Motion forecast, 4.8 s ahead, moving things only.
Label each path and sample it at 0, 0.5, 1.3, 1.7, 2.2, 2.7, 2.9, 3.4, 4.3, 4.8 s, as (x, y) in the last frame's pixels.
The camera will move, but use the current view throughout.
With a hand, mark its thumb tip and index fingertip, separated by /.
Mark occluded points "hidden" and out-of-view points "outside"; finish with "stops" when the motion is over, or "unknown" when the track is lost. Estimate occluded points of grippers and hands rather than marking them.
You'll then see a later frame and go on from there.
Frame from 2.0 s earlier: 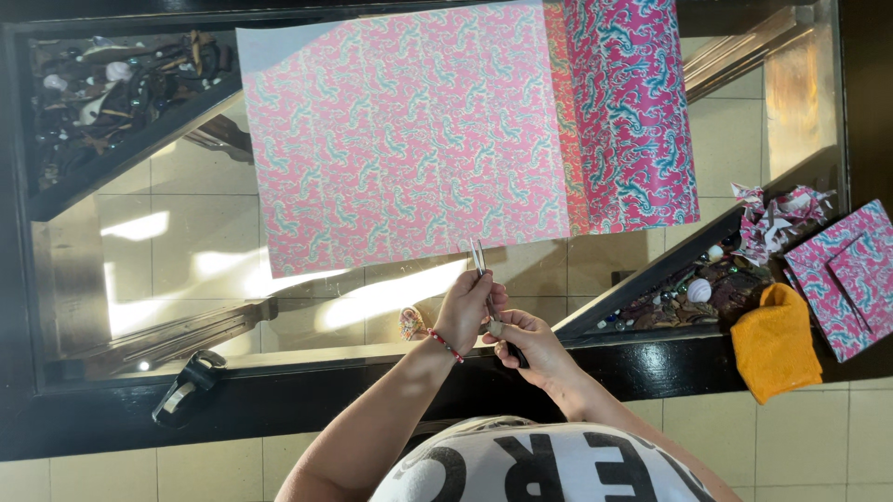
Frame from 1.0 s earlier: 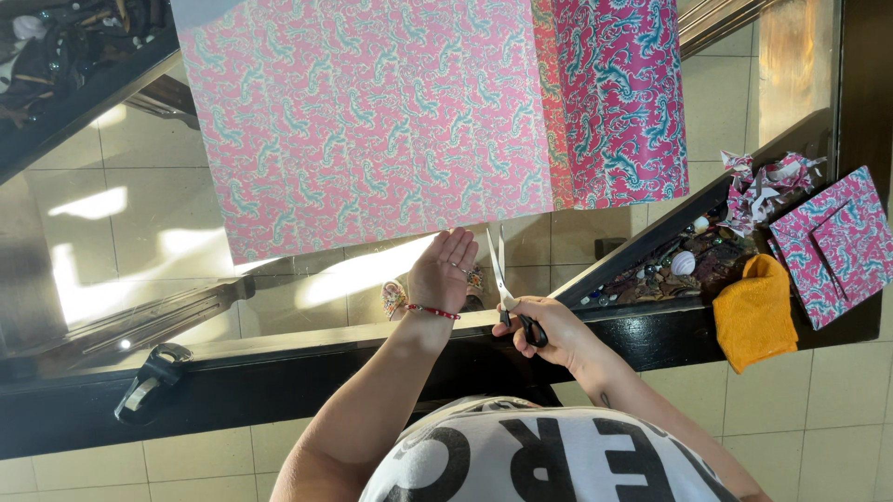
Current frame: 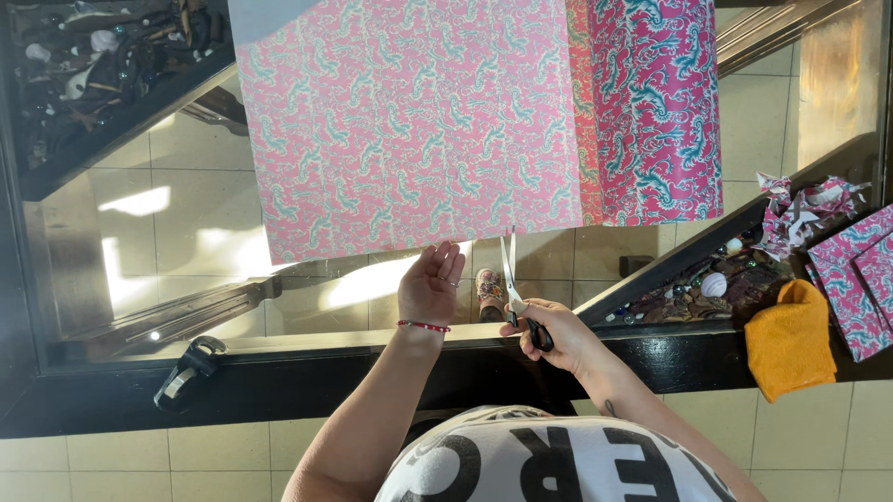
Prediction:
black-handled scissors: (515, 300) (511, 308) (522, 313) (523, 314) (517, 295) (464, 300) (457, 297) (469, 291) (480, 292) (503, 292)
roll of pink patterned wrapping paper: (477, 114) (490, 106) (490, 108) (475, 106) (495, 105) stops
small pink patterned paper piece: (878, 279) (878, 279) (878, 279) (878, 279) (878, 279) (883, 267) (859, 269) (860, 274) (886, 276) (848, 281)
left hand: (430, 251)/(438, 247) (428, 232)/(435, 237) (434, 232)/(443, 236) (447, 234)/(458, 238) (533, 278)/(539, 285) (475, 289)/(484, 300) (467, 287)/(476, 297) (478, 283)/(487, 291) (490, 283)/(498, 291) (514, 280)/(523, 293)
right hand: (513, 302)/(510, 309) (509, 307)/(498, 313) (515, 311)/(506, 321) (516, 317)/(512, 321) (594, 343)/(581, 324) (885, 284)/outside (878, 285)/outside (883, 293)/outside outside (792, 305)/(780, 305)

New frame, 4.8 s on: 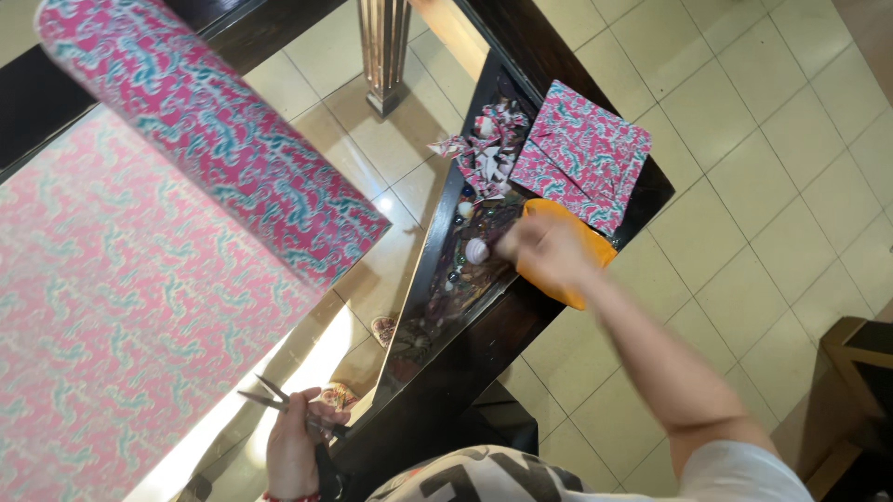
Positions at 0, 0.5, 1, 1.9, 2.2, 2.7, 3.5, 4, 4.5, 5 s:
black-handled scissors: (294, 411) (333, 416) (256, 478) outside (223, 490) (252, 481) (282, 455) (299, 453) (280, 448) (252, 472)
roll of pink patterned wrapping paper: (139, 258) (139, 258) (139, 258) (139, 258) (139, 258) (139, 258) (141, 303) (131, 286) (147, 298) (165, 270)
left hand: (297, 394)/(320, 393) (312, 381)/(321, 373) (227, 450)/(249, 436) (211, 472)/(232, 466) (221, 467)/(239, 460) (190, 450)/(197, 440) (222, 424)/(225, 421) (186, 407)/(205, 394) (180, 416)/(201, 407) (152, 448)/(168, 431)
right hand: (510, 248)/(509, 249) (318, 492)/(315, 445) outside/(284, 491) outside outside outside/(259, 485) (276, 471)/(284, 455) (280, 463)/(298, 445) (277, 475)/(288, 454) (246, 488)/(258, 474)

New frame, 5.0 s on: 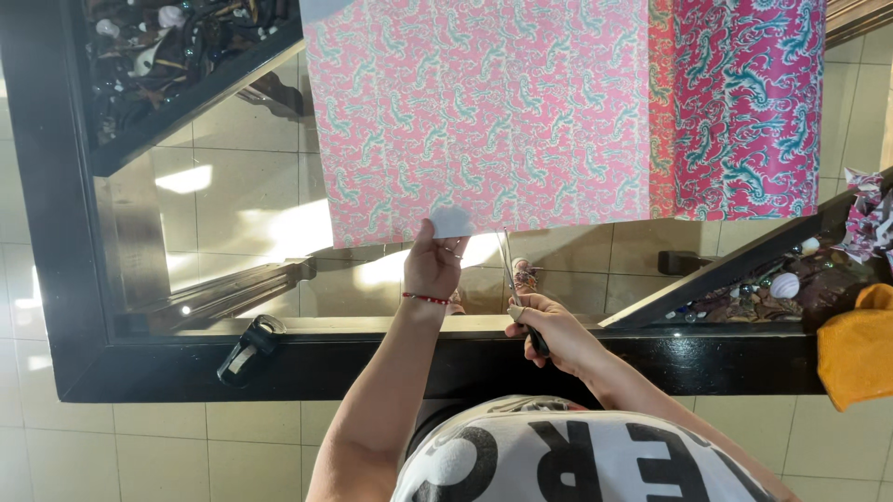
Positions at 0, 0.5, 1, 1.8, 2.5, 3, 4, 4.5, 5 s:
black-handled scissors: (515, 300) (482, 291) (476, 292) (509, 286) (520, 270) (518, 264) stops
left hand: (426, 221)/(443, 218) (420, 221)/(436, 219) (426, 221)/(437, 222) (471, 224)/(473, 228) (487, 222)/(486, 231) stops
right hand: (510, 308)/(511, 305) (476, 305)/(477, 299) (467, 302)/(474, 299) (500, 292)/(505, 293) (511, 276)/(515, 281) (510, 269)/(513, 275) stops

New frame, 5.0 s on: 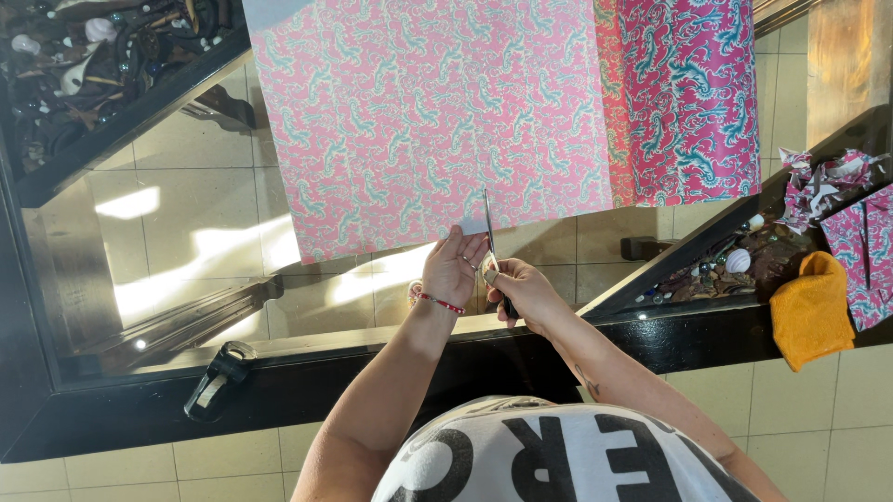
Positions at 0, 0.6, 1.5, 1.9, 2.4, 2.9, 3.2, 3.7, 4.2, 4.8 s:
black-handled scissors: (493, 257) (494, 259) (489, 222) (488, 218) (488, 218) (488, 215) (486, 203) (485, 196) (484, 198) (484, 191)
right hand: (482, 269)/(488, 272) (485, 271)/(489, 272) (476, 238)/(483, 241) (478, 231)/(484, 238) (481, 233)/(488, 242) (481, 229)/(488, 237) (475, 212)/(481, 225) (479, 207)/(488, 222) (479, 213)/(488, 220) (482, 210)/(492, 214)

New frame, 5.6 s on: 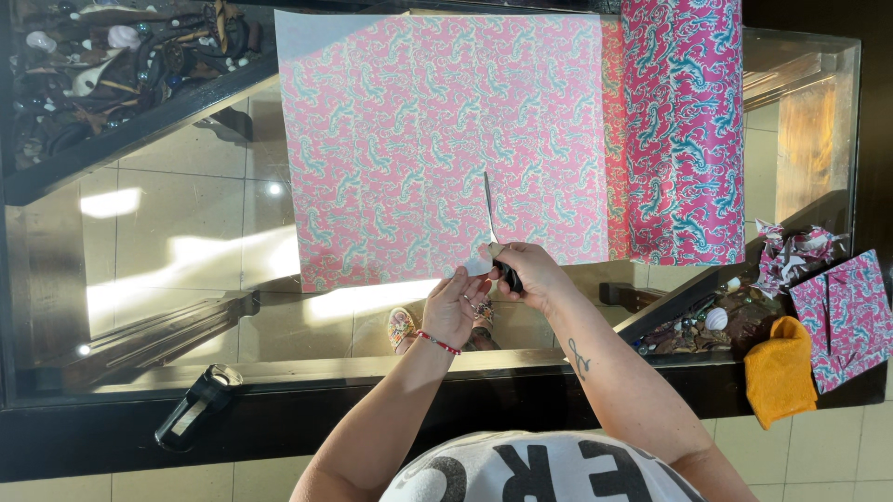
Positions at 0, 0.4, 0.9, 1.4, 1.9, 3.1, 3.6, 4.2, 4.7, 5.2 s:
black-handled scissors: (493, 236) (493, 233) (492, 216) (491, 212) (492, 215) (490, 193) (489, 194) (490, 176) (490, 163) (488, 162)
right hand: (486, 248)/(495, 259) (483, 245)/(491, 256) (486, 230)/(493, 242) (484, 226)/(490, 237) (482, 226)/(490, 239) (481, 205)/(494, 221) (480, 206)/(494, 219) (481, 190)/(495, 202) (485, 177)/(496, 188) (480, 170)/(493, 184)

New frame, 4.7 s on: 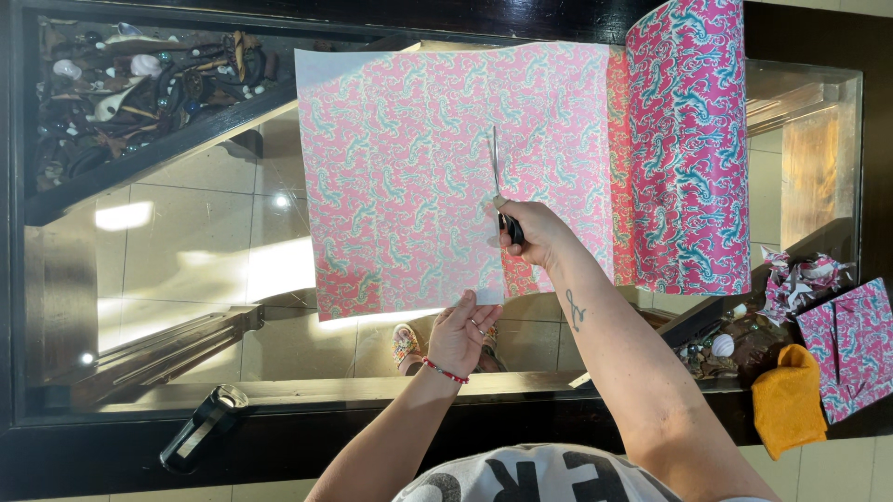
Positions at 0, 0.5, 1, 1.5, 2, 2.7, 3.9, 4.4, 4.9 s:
black-handled scissors: (498, 190) (496, 189) (494, 193) (497, 185) (493, 166) (492, 167) (492, 146) stops
right hand: (492, 204)/(503, 214) (488, 197)/(500, 210) (487, 200)/(499, 214) (490, 196)/(501, 211) (485, 174)/(498, 194) (486, 177)/(498, 191) (486, 158)/(496, 173) stops

